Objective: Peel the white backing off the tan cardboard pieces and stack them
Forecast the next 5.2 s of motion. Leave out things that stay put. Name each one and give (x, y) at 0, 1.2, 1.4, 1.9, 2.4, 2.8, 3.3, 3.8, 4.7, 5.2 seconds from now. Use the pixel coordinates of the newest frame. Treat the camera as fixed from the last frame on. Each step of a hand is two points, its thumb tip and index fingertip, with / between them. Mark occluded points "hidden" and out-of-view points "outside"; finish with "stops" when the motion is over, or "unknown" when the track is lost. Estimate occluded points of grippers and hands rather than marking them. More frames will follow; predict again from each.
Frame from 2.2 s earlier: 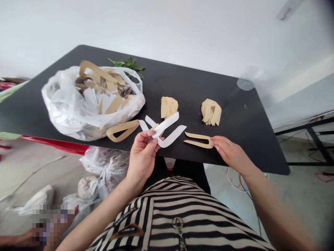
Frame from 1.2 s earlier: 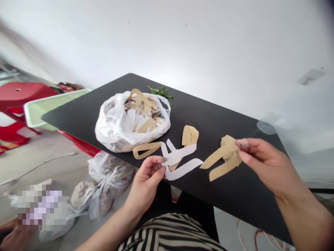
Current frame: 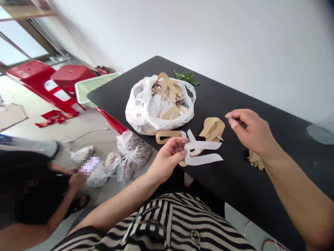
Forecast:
white-backed U-shaped cardboard piece: (201, 153) (257, 150) (265, 152) stops
white-backed U-shaped cardboard piece: (190, 137) (190, 137) (190, 137) (188, 142) (191, 140) (208, 132) (214, 128) stops
tan U-shaped cardboard piece: hidden (199, 151) (199, 151) (187, 154) (186, 155) (189, 152) (219, 161) (233, 178) (238, 190) (241, 186)
left hand: (188, 151)/(187, 143) (201, 152)/(200, 146) (186, 152)/(188, 144) (175, 169)/(186, 164) (177, 168)/(183, 163) (178, 168)/(183, 163) (212, 165)/(213, 155) (239, 175)/(232, 172) (244, 179)/(230, 177) (242, 181)/(235, 184)
right hand: (232, 123)/(226, 120) (273, 145)/(277, 142) (278, 147)/(279, 140) (198, 155)/(195, 152) (197, 152)/(195, 153) (224, 136)/(223, 138) (239, 164)/(233, 165) (248, 173)/(244, 176) (258, 185)/(256, 191) (261, 182)/(256, 179)

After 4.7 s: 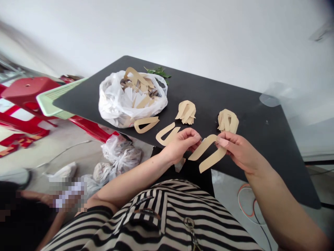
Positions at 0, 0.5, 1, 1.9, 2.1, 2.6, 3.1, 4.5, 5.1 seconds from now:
tan U-shaped cardboard piece: (209, 152) (211, 149) (211, 148) (226, 157) (231, 152) (237, 143) (243, 146) (234, 144) (236, 146)
left hand: (204, 137)/(197, 140) (205, 140)/(203, 146) (203, 141)/(209, 144) (227, 170)/(225, 166) (229, 164)/(231, 159) (232, 159)/(237, 152) (241, 161)/(244, 155) (237, 134)/(232, 139) (237, 136)/(232, 142)
right hand: (216, 139)/(218, 146) (220, 137)/(219, 139) (224, 136)/(221, 133) (241, 146)/(238, 144) (246, 140)/(243, 138) (251, 130)/(248, 129) (257, 134)/(254, 132) (248, 134)/(243, 131) (246, 135)/(243, 134)

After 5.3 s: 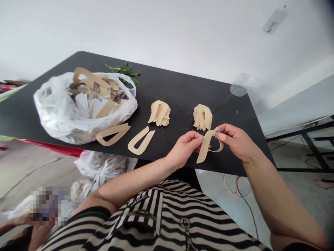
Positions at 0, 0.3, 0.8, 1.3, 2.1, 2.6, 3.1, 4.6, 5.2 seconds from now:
tan U-shaped cardboard piece: (209, 144) (206, 143) (208, 144) (211, 148) (203, 117) stops
bunch of tan and white cardboard pieces: (140, 141) (140, 141) (140, 141) (140, 141) (140, 141) (140, 141) (141, 150) (142, 152) (154, 146)
left hand: (206, 136)/(203, 142) (203, 136)/(200, 141) (202, 138)/(202, 138) (202, 145)/(205, 133) (204, 130)/(203, 129) (146, 167)/(155, 157) (126, 169)/(127, 160) (124, 160)/(127, 159) (134, 135)/(150, 139)
right hand: (215, 134)/(214, 132) (214, 134)/(213, 133) (219, 142)/(217, 140) (220, 149)/(219, 153) (203, 106)/(203, 108) (176, 136)/(171, 129) (140, 165)/(140, 161) (146, 160)/(145, 156) (154, 135)/(154, 127)

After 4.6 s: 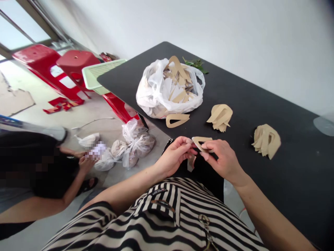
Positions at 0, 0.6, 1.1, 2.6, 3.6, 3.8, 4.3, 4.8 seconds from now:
bunch of tan and white cardboard pieces: (201, 144) (214, 143) (216, 146) (210, 149) (210, 148) (212, 149) (220, 147) (220, 144)
tan U-shaped cardboard piece: hidden hidden hidden (209, 152) (207, 150) (208, 154) (223, 161) (280, 151)
left hand: (193, 143)/(191, 144) (206, 127)/(222, 136) (216, 134)/(223, 140) (213, 135)/(221, 141) (212, 132)/(221, 141) (219, 133)/(221, 137) (224, 134)/(224, 137) (221, 129)/(226, 133)
right hand: (204, 152)/(204, 148) (226, 134)/(226, 126) (226, 138)/(225, 129) (223, 143)/(223, 143) (228, 138)/(229, 131) (225, 142)/(225, 136) (244, 156)/(247, 153) (297, 135)/(301, 135)

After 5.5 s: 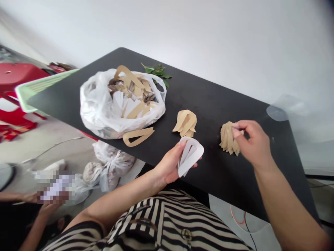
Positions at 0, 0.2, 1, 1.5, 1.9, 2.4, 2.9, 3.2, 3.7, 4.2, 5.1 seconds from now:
bunch of tan and white cardboard pieces: (189, 155) (188, 157) (174, 166) (174, 166) (175, 165) (173, 165) (160, 158) (160, 153) (160, 155) (157, 143) (168, 126)
tan U-shaped cardboard piece: hidden hidden (178, 165) (176, 162) (176, 161) (176, 160) (190, 125) (187, 122) (186, 122) (186, 124) hidden
left hand: (186, 140)/(193, 142) (184, 142)/(190, 144) (178, 161)/(175, 151) (176, 159)/(177, 151) (176, 158)/(177, 150) (175, 158)/(175, 151) (159, 145)/(163, 144) (158, 141)/(161, 140) (158, 143)/(161, 143) (158, 136)/(162, 132) (171, 120)/(173, 117)
right hand: (232, 131)/(231, 126) (202, 151)/(202, 145) (183, 160)/(183, 159) (176, 167)/(178, 163) (178, 164)/(178, 161) (175, 162)/(177, 161) (200, 120)/(203, 118) (192, 115)/(195, 114) (195, 112)/(199, 111) (192, 115)/(195, 114) (188, 115)/(188, 116)

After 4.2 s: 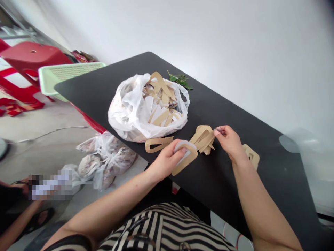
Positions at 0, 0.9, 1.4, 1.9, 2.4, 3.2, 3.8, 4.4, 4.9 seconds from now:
bunch of tan and white cardboard pieces: (184, 155) (196, 140) (200, 152) (197, 174) (199, 148) (204, 151) (200, 141) (199, 138) (198, 135)
stack of tan cardboard pieces: (204, 140) (210, 140) (211, 141) (206, 160) (212, 146) (215, 144) (218, 141) (210, 138) (210, 138)
left hand: (188, 149)/(189, 145) (201, 136)/(201, 132) (203, 146)/(207, 147) (197, 169)/(204, 168) (205, 138)/(206, 138) (207, 141)/(204, 140) (202, 134)/(202, 132) (202, 131)/(201, 129) (201, 128)/(200, 126)
right hand: (214, 132)/(216, 131) (215, 133)/(212, 133) (217, 141)/(212, 138) (212, 167)/(209, 162) (217, 145)/(215, 139) (219, 154)/(211, 152) (217, 141)/(214, 138) (211, 142)/(218, 132) (213, 142)/(216, 132)

